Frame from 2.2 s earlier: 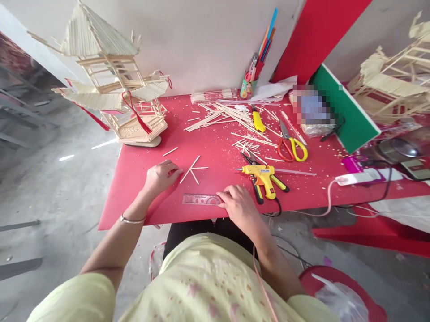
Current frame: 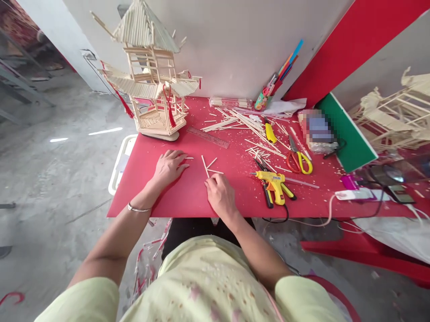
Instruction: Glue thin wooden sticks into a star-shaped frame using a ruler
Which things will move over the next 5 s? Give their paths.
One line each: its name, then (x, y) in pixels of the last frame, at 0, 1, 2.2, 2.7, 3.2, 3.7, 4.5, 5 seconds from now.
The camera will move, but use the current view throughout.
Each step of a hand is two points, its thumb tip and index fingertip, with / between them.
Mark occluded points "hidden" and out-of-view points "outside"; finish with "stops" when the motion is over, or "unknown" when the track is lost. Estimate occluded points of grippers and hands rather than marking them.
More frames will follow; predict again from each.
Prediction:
branched wooden stick frame: (207, 169) (212, 157) (218, 158) (216, 160) (216, 159) (221, 157) (224, 156) (222, 161)
left hand: (188, 163)/(188, 157) (214, 210)/(218, 184) (231, 198)/(217, 170) (233, 202)/(222, 172) (233, 198)/(224, 174) (225, 169)/(209, 150) (235, 186)/(224, 163) (227, 202)/(228, 201)
right hand: (207, 182)/(206, 184) (224, 164)/(222, 166) (230, 165)/(227, 168) (228, 166)/(226, 168) (229, 167)/(227, 169) (233, 164)/(230, 168) (238, 164)/(234, 169) (234, 169)/(232, 172)

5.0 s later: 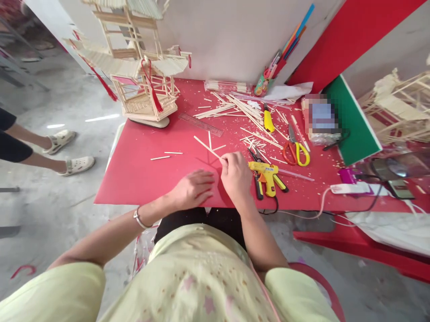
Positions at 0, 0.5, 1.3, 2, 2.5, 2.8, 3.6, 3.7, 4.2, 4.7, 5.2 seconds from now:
branched wooden stick frame: (212, 150) (199, 150) stops
short thin wooden stick: (173, 153) (174, 153) (191, 159) (190, 150) (191, 152) (191, 153) (190, 150) (191, 152) (191, 150) (202, 144) (198, 140)
left hand: (214, 193)/(216, 191) (174, 149)/(171, 151) (189, 160)/(189, 163) (189, 151)/(188, 155) (189, 152)/(188, 157) (188, 153)/(187, 158) (189, 150)/(188, 156) (188, 151)/(187, 156) (186, 152)/(193, 155) (200, 151)/(200, 153) (201, 143)/(201, 146)
right hand: (224, 159)/(222, 162) (211, 153)/(210, 155) (198, 157)/(200, 161) (208, 154)/(207, 155) (208, 154)/(207, 156) (208, 155)/(207, 155) (208, 155)/(207, 155) (208, 155)/(207, 156) (209, 162)/(207, 159) (285, 140)/(286, 135) (266, 120)/(271, 115)

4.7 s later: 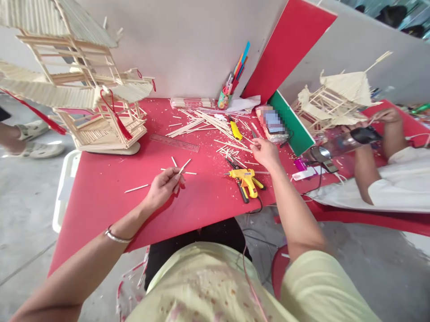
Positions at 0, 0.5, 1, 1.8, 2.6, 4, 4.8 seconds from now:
short thin wooden stick: (184, 166) (180, 165) (176, 168) (174, 174) hidden (133, 201) (168, 195)
yellow utility knife: (235, 130) (235, 125) (249, 123) (197, 177) (194, 178) (167, 196) (200, 205)
right hand: (253, 146)/(252, 141) (234, 129)/(236, 125) (244, 124)/(250, 123) (198, 184)/(194, 169) (198, 185)/(192, 168) (170, 202)/(160, 181) (203, 213)/(197, 194)

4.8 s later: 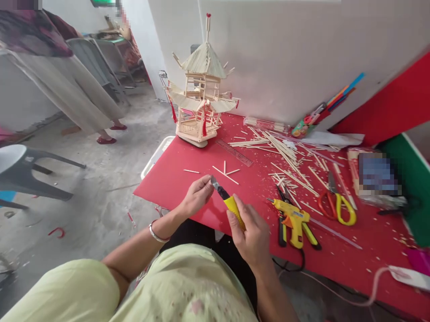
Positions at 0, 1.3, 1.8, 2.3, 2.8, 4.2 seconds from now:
short thin wooden stick: (212, 182) (213, 186) (213, 188) (211, 187) (202, 183) hidden
yellow utility knife: (231, 205) (229, 204) (228, 204) (228, 201) (304, 168) (317, 166)
left hand: (216, 180)/(211, 189) (213, 185)/(217, 191) (214, 187)/(211, 196) (214, 186)/(205, 199) (206, 180)/(203, 189) (220, 206)/(222, 208)
right hand: (231, 212)/(234, 194) (229, 211)/(230, 192) (228, 211)/(229, 192) (227, 211)/(230, 192) (300, 170)/(309, 164) (235, 178)/(235, 181)

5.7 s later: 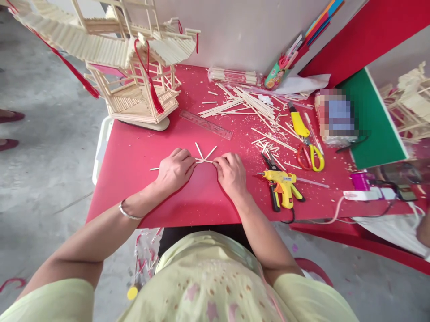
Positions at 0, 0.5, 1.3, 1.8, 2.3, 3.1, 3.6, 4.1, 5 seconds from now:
yellow hot glue gun: (283, 182) (281, 180) (280, 181) (285, 174) (234, 161) (233, 161) (236, 161) (254, 167) (293, 180)
left hand: (196, 162)/(194, 165) (193, 163)/(190, 167) (191, 165)/(194, 167) stops
right hand: (215, 162)/(214, 163) (293, 188)/(297, 182) (281, 187)/(286, 191) (269, 185)/(279, 183) (233, 169)/(241, 167) stops

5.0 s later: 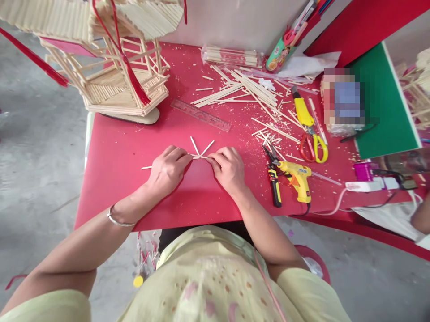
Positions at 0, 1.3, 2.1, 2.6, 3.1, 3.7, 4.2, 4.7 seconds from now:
left hand: (183, 160)/(193, 161) (191, 159)/(187, 164) (186, 161)/(180, 167) stops

